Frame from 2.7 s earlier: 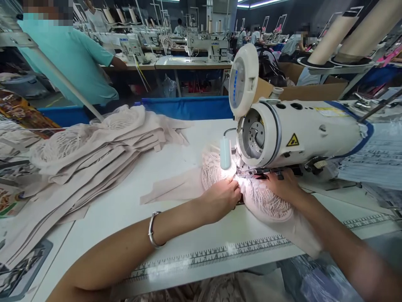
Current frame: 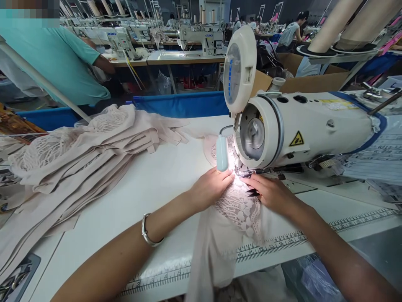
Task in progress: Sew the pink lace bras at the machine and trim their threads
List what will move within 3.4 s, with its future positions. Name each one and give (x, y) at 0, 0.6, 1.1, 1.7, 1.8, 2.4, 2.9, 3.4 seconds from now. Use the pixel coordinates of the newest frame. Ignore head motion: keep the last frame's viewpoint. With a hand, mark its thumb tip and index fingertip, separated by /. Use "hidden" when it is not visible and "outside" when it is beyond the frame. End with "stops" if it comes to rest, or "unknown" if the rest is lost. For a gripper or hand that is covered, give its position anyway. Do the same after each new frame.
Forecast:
pink lace bra: (234, 191) (237, 201) (227, 196) (223, 194) (223, 192) (217, 181) (212, 174) (211, 174)
left hand: (223, 181)/(233, 179) (237, 199)/(242, 195) (236, 187)/(234, 189) (233, 188)/(235, 192) (233, 188)/(235, 192) (228, 188)/(232, 190) (234, 193)/(233, 190) (237, 198)/(241, 200)
right hand: (260, 188)/(240, 180) (264, 187)/(245, 190) (263, 188)/(240, 187) (261, 186)/(239, 185) (263, 186)/(239, 184) (263, 187)/(241, 186) (260, 186)/(243, 189) (256, 186)/(243, 190)

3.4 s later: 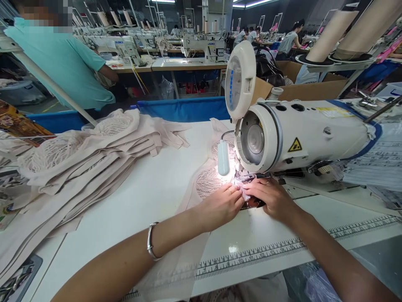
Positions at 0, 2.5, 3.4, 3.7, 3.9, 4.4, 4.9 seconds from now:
pink lace bra: (212, 178) (196, 170) outside outside outside outside outside
red and black thread snips: hidden (264, 194) (286, 279) outside outside outside outside
left hand: (238, 202)/(242, 205) (188, 177)/(191, 175) outside outside outside outside outside
right hand: (257, 191)/(244, 194) (264, 185)/(258, 188) outside outside outside outside outside

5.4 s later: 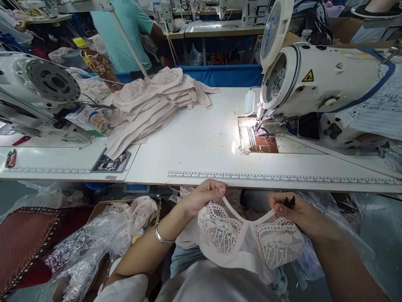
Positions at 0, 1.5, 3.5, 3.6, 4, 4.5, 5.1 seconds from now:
pink lace bra: (249, 238) (236, 209) (239, 158) (242, 156) (254, 158) stops
red and black thread snips: (289, 202) hidden (323, 164) stops
left hand: (228, 188)/(211, 198) (182, 186)/(231, 170) (176, 156)/(188, 153) (182, 153)/(185, 146) (192, 155)/(197, 140) (194, 155)/(203, 140) (189, 155)/(198, 138)
right hand: (271, 204)/(283, 216) (287, 218)/(289, 226) unknown

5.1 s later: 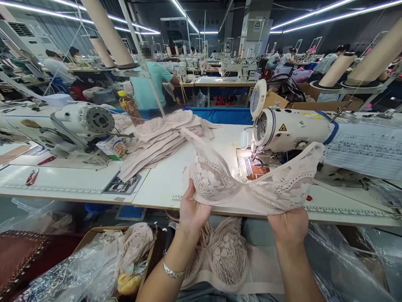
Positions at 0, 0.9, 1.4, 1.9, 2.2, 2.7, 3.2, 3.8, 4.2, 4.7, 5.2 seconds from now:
pink lace bra: (250, 186) (231, 200) (258, 251) (262, 259) (260, 260) (250, 256) (252, 248) (253, 248) (255, 247) (264, 260) (265, 256)
left hand: (194, 180)/(203, 167) (190, 185)/(203, 171) (247, 231)/(251, 238) (269, 251)/(273, 242) (261, 242)/(261, 244) (249, 233)/(243, 228) (240, 221)/(236, 224) (240, 218)/(237, 221) (245, 224)/(241, 223) (285, 246)/(279, 254) (283, 240)/(278, 245)

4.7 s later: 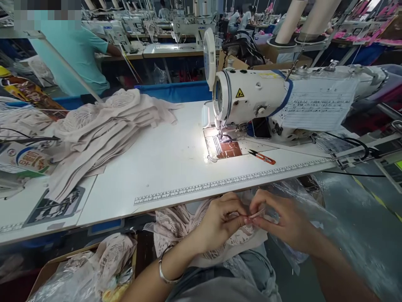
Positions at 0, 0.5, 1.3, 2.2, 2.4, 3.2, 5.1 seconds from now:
pink lace bra: (236, 237) (236, 233) (241, 237) (244, 228) (243, 227) (243, 227) (204, 236)
red and black thread snips: (263, 157) (263, 157) (263, 157) (276, 185) (282, 196) (273, 191) (262, 220)
left hand: (252, 218)/(249, 226) (250, 213)/(247, 219) (259, 210)/(257, 205) (260, 194)/(251, 201) (261, 194)/(250, 202) (257, 196)/(253, 204) (169, 256)/(172, 258)
right hand: (251, 217)/(255, 216) (264, 208)/(267, 211) (264, 201)/(268, 203) (266, 170)/(264, 176) (262, 191)/(259, 194) (267, 189)/(257, 198) (252, 221)/(263, 228)

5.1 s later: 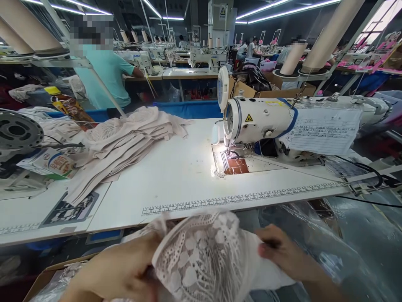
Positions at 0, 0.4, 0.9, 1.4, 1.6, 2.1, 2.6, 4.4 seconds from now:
pink lace bra: (210, 256) (212, 257) (178, 243) stops
pink lace bra: (124, 124) (124, 124) (116, 125) (132, 125) (208, 174) (213, 187) (214, 193) (202, 200)
red and black thread snips: (270, 244) (244, 240) hidden hidden hidden (226, 184) (221, 192) (220, 199)
left hand: (174, 274)/(175, 277) (209, 247)/(205, 243) (115, 141)/(116, 133) (139, 144)/(146, 142) (188, 169)/(194, 171) (215, 197)/(213, 206) (213, 188)/(202, 201) (195, 172)/(190, 193)
right hand: (260, 245)/(271, 254) (249, 233)/(241, 238) (233, 200)/(224, 201) (237, 179)/(231, 180) (221, 199)/(226, 216) (217, 180)/(222, 195) (209, 194)/(222, 204) (211, 198)/(222, 207)

